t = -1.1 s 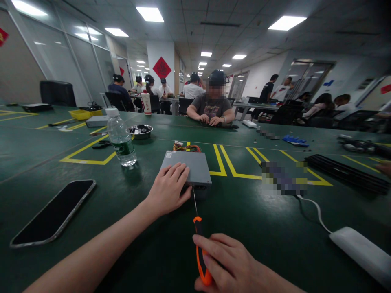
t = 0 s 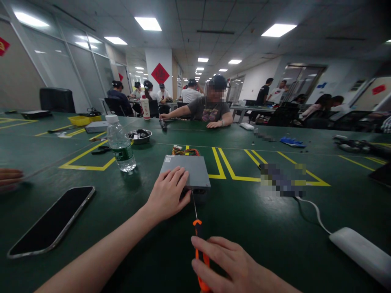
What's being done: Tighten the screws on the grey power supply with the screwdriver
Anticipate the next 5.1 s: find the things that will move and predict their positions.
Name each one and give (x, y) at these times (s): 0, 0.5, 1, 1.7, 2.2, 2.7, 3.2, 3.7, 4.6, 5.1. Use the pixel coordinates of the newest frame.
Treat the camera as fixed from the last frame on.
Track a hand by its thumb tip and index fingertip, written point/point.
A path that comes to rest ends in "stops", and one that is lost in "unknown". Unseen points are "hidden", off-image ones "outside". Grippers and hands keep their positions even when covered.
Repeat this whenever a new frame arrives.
right hand: (204, 286)/(197, 266) (204, 284)/(195, 265) (205, 276)/(197, 263) (207, 263)/(200, 254) (208, 263)/(203, 264) (209, 267)/(199, 264) (210, 264)/(200, 259) (203, 269)/(196, 264) (206, 274)/(196, 262) (209, 275)/(197, 260)

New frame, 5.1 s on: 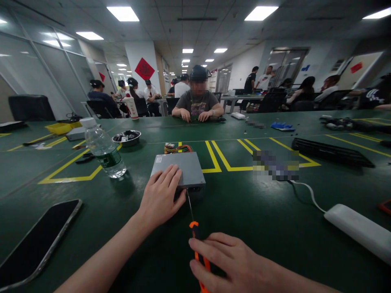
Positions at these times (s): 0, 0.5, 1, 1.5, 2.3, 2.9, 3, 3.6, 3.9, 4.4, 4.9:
orange and black screwdriver: (195, 234) (212, 236) (219, 229) (216, 227) (212, 229) (211, 230) (210, 229) (210, 230) (212, 229) (210, 235) (199, 233)
left hand: (184, 190)/(183, 172) (184, 191)/(182, 173) (184, 191)/(183, 172) (184, 190)/(183, 172) (184, 191)/(183, 172) (184, 190)/(183, 172) (183, 189)/(182, 172) (183, 190)/(177, 183) stops
right hand: (209, 282)/(196, 266) (230, 280)/(212, 272) (237, 291)/(220, 261) (234, 282)/(215, 260) (221, 272)/(218, 266) (223, 283)/(214, 264) (222, 285)/(209, 266) (220, 280)/(206, 270) (222, 285)/(214, 266) (219, 280)/(213, 276) (212, 284)/(207, 272)

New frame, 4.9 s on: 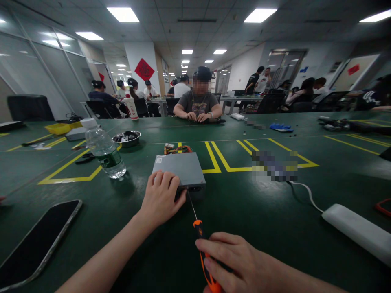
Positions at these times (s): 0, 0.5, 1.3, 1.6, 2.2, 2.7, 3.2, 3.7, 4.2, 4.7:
orange and black screwdriver: (200, 232) (196, 233) (197, 232) (199, 234) (195, 232) (193, 232) (195, 233) (197, 233) (199, 231) (215, 229)
left hand: (183, 190)/(178, 183) (183, 190)/(178, 183) (182, 197)/(189, 183) (182, 194)/(184, 183) (182, 193)/(183, 184) stops
right hand: (212, 282)/(207, 270) (206, 282)/(194, 274) outside/(196, 273) outside/(206, 277) (208, 286)/(194, 273) (205, 279)/(192, 272) (202, 276)/(191, 268) (205, 284)/(197, 272) (208, 279)/(202, 267) (232, 277)/(220, 264)

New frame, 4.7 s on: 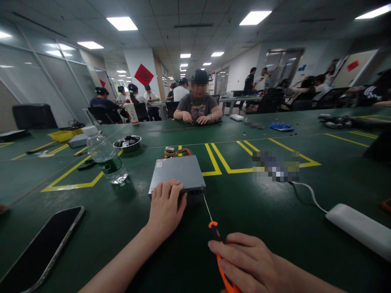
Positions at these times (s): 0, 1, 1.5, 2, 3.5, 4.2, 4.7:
right hand: (233, 284)/(221, 269) (222, 288)/(223, 271) (228, 289)/(220, 264) (231, 292)/(219, 265) (223, 281)/(217, 266) (226, 283)/(224, 275) outside/(225, 270)

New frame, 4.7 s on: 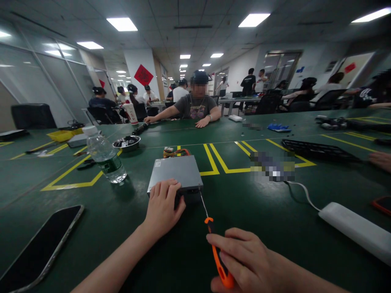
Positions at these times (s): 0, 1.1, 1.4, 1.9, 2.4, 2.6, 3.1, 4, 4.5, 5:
right hand: (219, 287)/(219, 264) (223, 267)/(210, 260) (219, 260)/(210, 258) (218, 267)/(211, 259) (212, 288)/(208, 259) (215, 280)/(205, 254) (219, 272)/(215, 236) (214, 268)/(202, 241) (214, 270)/(199, 247) (214, 273)/(201, 260)

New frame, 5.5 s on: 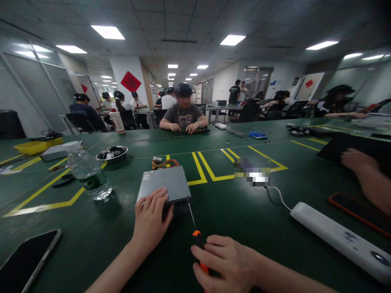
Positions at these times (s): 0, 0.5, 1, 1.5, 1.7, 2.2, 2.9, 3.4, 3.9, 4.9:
orange and black screwdriver: (199, 242) (200, 242) (198, 241) (198, 240) (198, 239) (188, 245) (183, 247) (183, 247) (184, 246) (182, 251)
right hand: (205, 289)/(195, 272) (203, 286)/(202, 269) outside/(199, 269) outside/(195, 272) outside/(197, 269) outside/(190, 272) outside/(189, 285) (192, 291)/(187, 285) outside/(190, 286) outside/(184, 278)

